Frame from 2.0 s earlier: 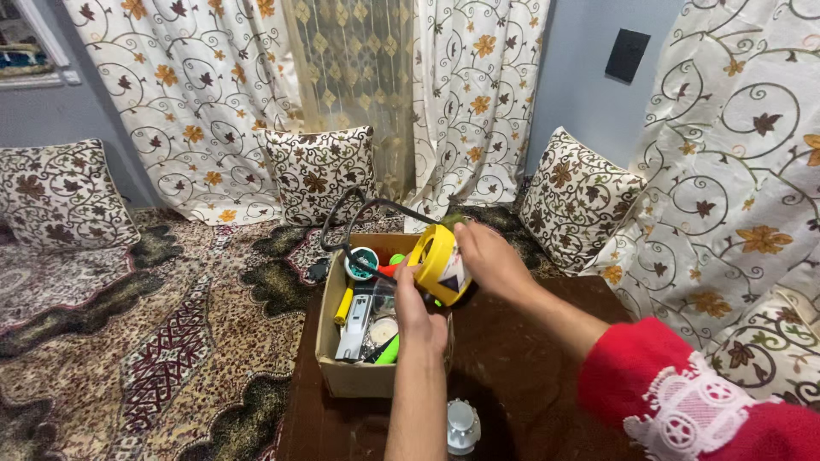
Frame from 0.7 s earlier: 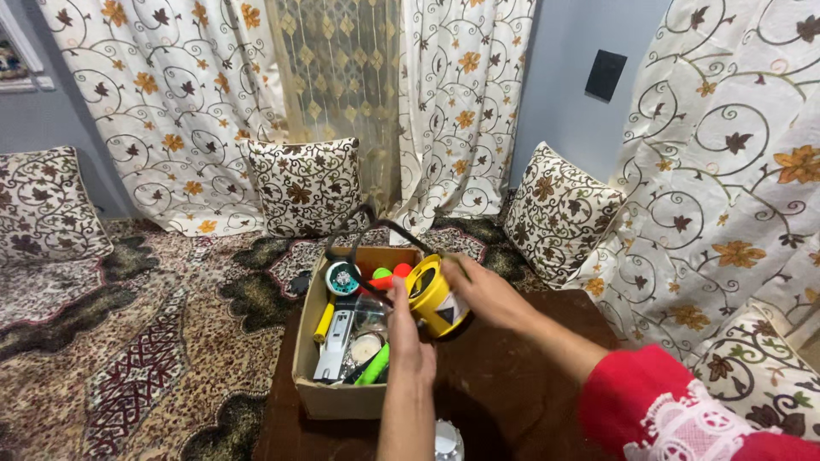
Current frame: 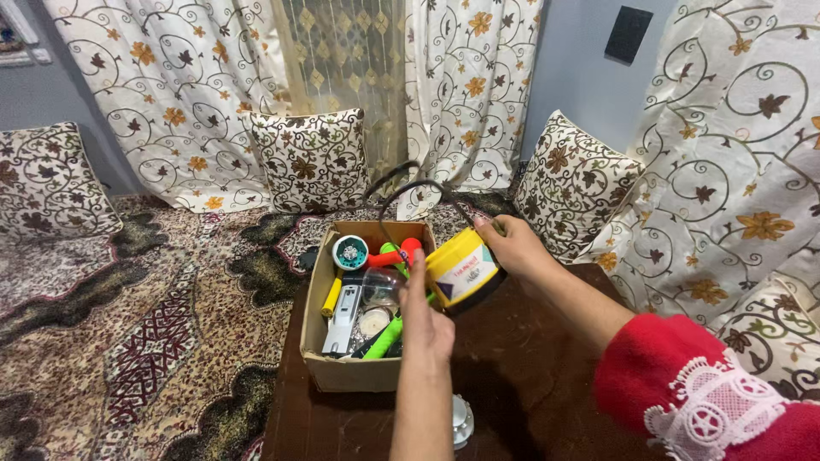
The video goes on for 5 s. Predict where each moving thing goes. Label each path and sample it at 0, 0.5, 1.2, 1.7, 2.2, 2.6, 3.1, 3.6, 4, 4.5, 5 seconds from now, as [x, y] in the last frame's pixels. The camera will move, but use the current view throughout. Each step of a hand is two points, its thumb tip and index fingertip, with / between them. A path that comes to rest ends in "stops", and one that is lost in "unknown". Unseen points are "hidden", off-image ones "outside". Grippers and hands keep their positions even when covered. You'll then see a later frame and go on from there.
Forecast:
yellow lantern body with black handle: [461, 270] [402, 276] [413, 277] [427, 276] [409, 285] [404, 286] [418, 283] [398, 290] [393, 290] [419, 278] [420, 288]
olive green cloth: hidden hidden hidden [434, 234] [406, 253] [400, 260] [431, 248] [401, 256] [402, 267] [440, 257] [436, 244]
left hand: [419, 258]/[414, 270] [405, 251]/[416, 247] [397, 252]/[409, 245] [396, 266]/[405, 259] [387, 268]/[397, 258] [390, 268]/[397, 266] [386, 276]/[395, 267] [373, 280]/[378, 274] [376, 288]/[370, 284] [396, 274]/[403, 267] [401, 286]/[403, 278]
right hand: [476, 221]/[475, 240] [412, 261]/[417, 235] [426, 264]/[419, 240] [437, 238]/[429, 223] [422, 270]/[408, 228] [412, 284]/[397, 238] [433, 248]/[432, 233] [408, 274]/[405, 241] [412, 283]/[408, 247] [431, 256]/[429, 245] [430, 250]/[427, 235]

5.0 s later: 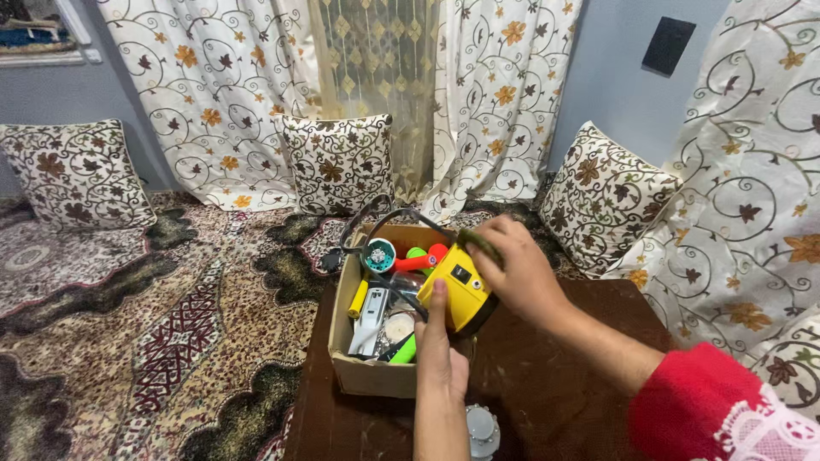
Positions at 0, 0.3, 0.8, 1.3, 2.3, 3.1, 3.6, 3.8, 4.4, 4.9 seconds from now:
olive green cloth: [477, 246] [468, 268] [473, 260] [478, 260] [480, 263] [490, 260] stops
right hand: [470, 251]/[467, 236] [465, 274]/[455, 257] [458, 276]/[460, 248] [461, 278]/[455, 255] [465, 278]/[460, 256] [474, 272]/[470, 260] stops

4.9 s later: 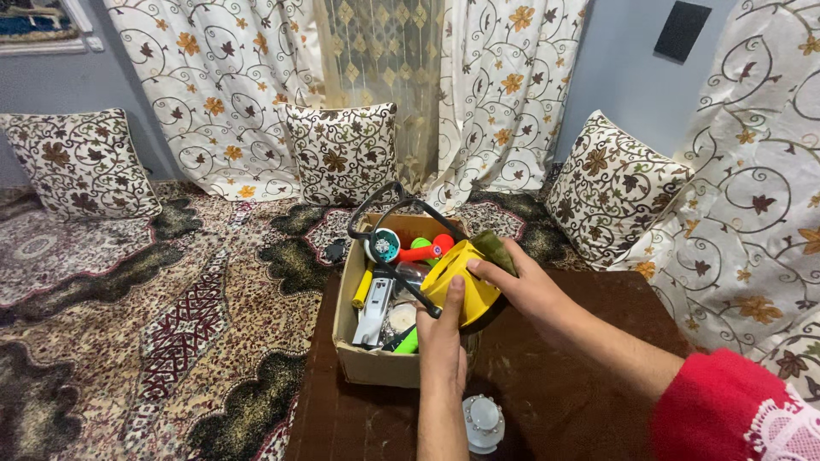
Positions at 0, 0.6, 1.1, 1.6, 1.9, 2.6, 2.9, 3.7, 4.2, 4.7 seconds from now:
yellow lantern body with black handle: [463, 286] [455, 288] [436, 289] [431, 284] [440, 278] [445, 278] [445, 282] [441, 274] [442, 262] [466, 236]
olive green cloth: [493, 252] [472, 262] [445, 276] [420, 313] [430, 300] [449, 324] [481, 263] [471, 254] [464, 247] [494, 227]
left hand: [456, 283]/[434, 267] [442, 280]/[436, 268] [404, 289]/[435, 277] [375, 306]/[423, 274] [390, 294]/[434, 264] [408, 292]/[451, 270] [433, 286]/[419, 267] [470, 297]/[407, 267] [472, 298]/[455, 279] [467, 285]/[458, 273]
right hand: [474, 263]/[472, 249] [483, 253]/[470, 245] [457, 279]/[437, 244] [448, 346]/[422, 294] [457, 326]/[433, 270] [458, 311]/[423, 273] [482, 235]/[477, 221] [470, 262]/[459, 234] [448, 291]/[451, 217] [479, 263]/[487, 197]

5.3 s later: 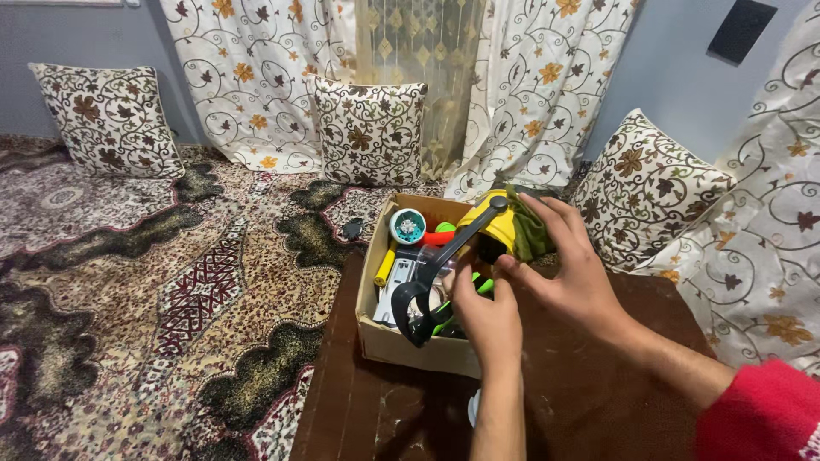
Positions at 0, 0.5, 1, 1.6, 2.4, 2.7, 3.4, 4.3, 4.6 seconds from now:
yellow lantern body with black handle: [497, 228] [544, 222] [530, 244] [507, 261] [504, 332] [502, 328] [513, 334] [503, 340] [492, 336]
left hand: [499, 267]/[474, 249] [523, 281]/[522, 266] [519, 292]/[490, 257] [497, 277]/[473, 258] [487, 300]/[476, 298] [493, 302]/[482, 293] [504, 306]/[499, 299] [495, 283]/[490, 287] [472, 285]/[472, 294]
right hand: [501, 265]/[525, 196] [588, 213]/[567, 216] [575, 238]/[552, 222] [549, 236]/[536, 240] [496, 295]/[472, 279] [529, 254]/[511, 235] [544, 235]/[544, 225] [494, 239]/[497, 233] [500, 223]/[503, 229]

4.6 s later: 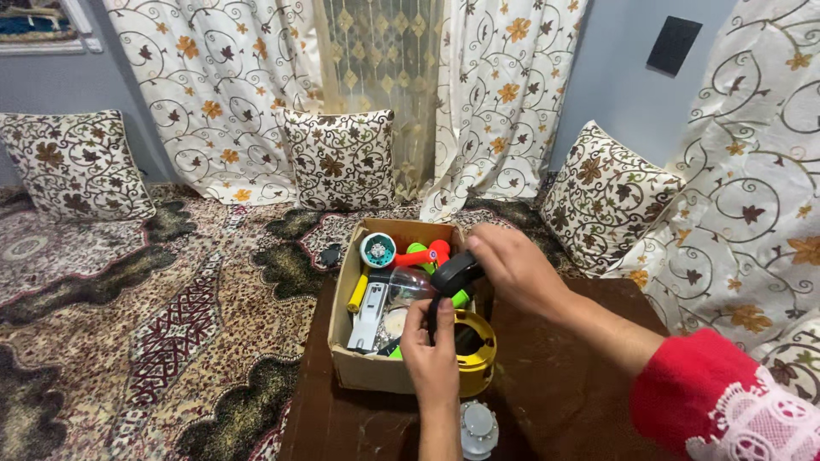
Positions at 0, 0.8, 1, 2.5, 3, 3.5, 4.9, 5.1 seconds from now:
yellow lantern body with black handle: [469, 352] [472, 352] [473, 350] [425, 338] [427, 321] [431, 321] [448, 318] [462, 330]
olive green cloth: hidden hidden hidden [432, 333] [421, 343] [434, 346] [459, 291] [464, 273]
left hand: [447, 303]/[448, 312] [438, 311]/[439, 302] [443, 317]/[445, 306] [357, 342]/[392, 327] [373, 327]/[406, 320] [373, 325]/[400, 322] [375, 327]/[403, 339] [384, 320]/[410, 340]
right hand: [467, 243]/[472, 247] [484, 242]/[469, 237] [483, 293]/[488, 270] [444, 340]/[439, 330] [453, 355]/[433, 342] [467, 359]/[445, 344] [482, 306]/[461, 277] [480, 283]/[466, 267]

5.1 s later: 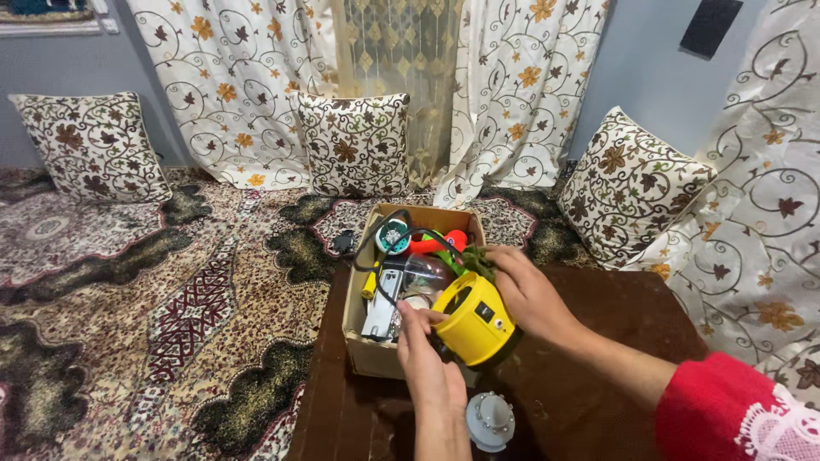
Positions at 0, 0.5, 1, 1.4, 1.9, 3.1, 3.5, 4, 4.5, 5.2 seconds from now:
yellow lantern body with black handle: [474, 320] [468, 339] [472, 329] [448, 324] [464, 328] [432, 319] [487, 334] [484, 336] [484, 336] [477, 338]
olive green cloth: [477, 262] [474, 282] [456, 284] [461, 288] hidden [427, 288] hidden hidden hidden [460, 295]
left hand: [394, 308]/[421, 330] [395, 310]/[424, 315] [428, 304]/[444, 289] [398, 310]/[441, 286] [428, 305]/[452, 299] [398, 313]/[412, 296] [439, 305]/[456, 298] [440, 304]/[456, 302] [440, 305]/[455, 299] [451, 312]/[446, 293]
right hand: [494, 273]/[480, 256] [469, 282]/[468, 277] [465, 286]/[478, 278] [473, 311]/[460, 291] [463, 334]/[456, 321] [453, 337]/[435, 291] [481, 313]/[472, 300] [477, 313]/[475, 308] [477, 314]/[477, 307] [478, 306]/[483, 303]

